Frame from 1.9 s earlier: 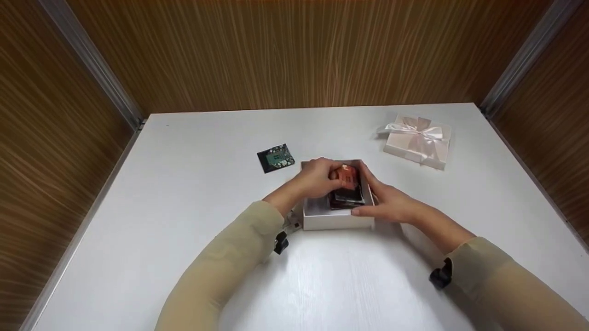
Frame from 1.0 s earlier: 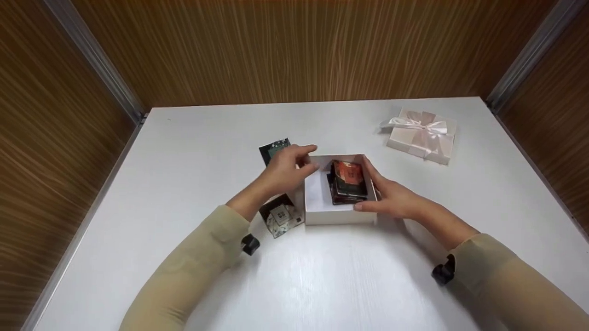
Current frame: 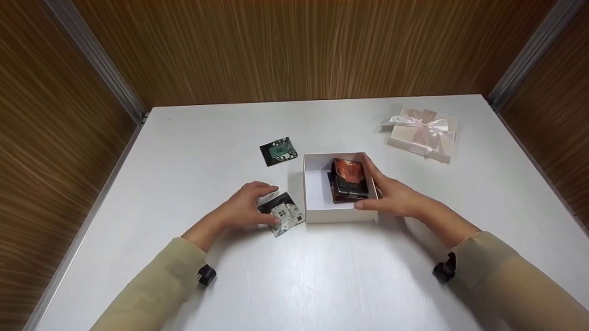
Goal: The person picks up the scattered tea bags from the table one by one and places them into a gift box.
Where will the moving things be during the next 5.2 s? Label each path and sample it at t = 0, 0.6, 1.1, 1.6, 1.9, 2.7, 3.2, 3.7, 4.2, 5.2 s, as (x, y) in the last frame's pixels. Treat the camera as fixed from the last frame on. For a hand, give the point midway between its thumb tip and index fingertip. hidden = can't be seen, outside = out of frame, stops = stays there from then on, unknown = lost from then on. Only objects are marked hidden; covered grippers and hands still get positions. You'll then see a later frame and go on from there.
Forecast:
white and black tea bag: (282, 213) (282, 212) (280, 204) (275, 196) (272, 187) (265, 151) (290, 141) (314, 145) (327, 152) (346, 170)
left hand: (284, 202) (283, 208) (281, 199) (277, 186) (272, 177) (269, 155) (293, 145) (316, 147) (329, 151) (349, 164)

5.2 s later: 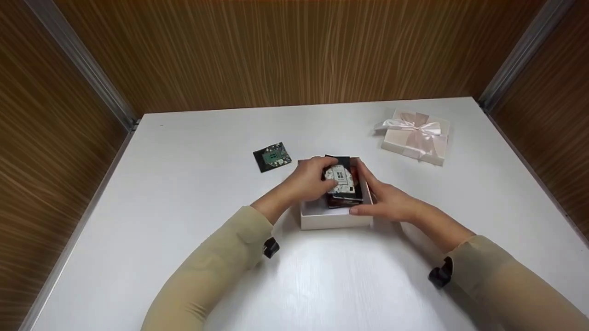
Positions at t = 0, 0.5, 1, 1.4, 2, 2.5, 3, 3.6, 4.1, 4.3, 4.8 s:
green and black tea bag: (272, 157) (272, 157) (272, 157) (272, 157) (272, 157) (273, 154) (274, 154) (266, 164) (270, 162) (277, 154) (308, 154)
left hand: (343, 169) (348, 173) (340, 153) (304, 131) (272, 137) (268, 146) (269, 147) (268, 158) (267, 153) (275, 139) (302, 145)

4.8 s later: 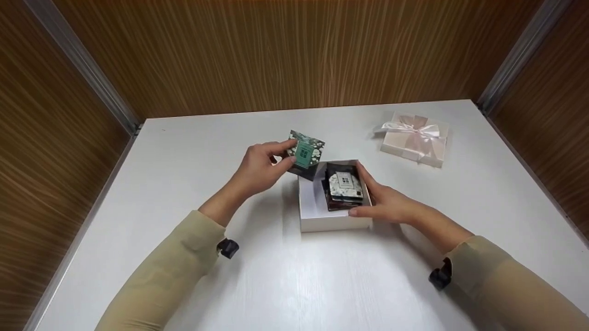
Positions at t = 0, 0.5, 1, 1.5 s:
green and black tea bag: (304, 154) (320, 168) (335, 174) (339, 177)
left hand: (301, 148) (319, 160) (335, 167) (339, 172)

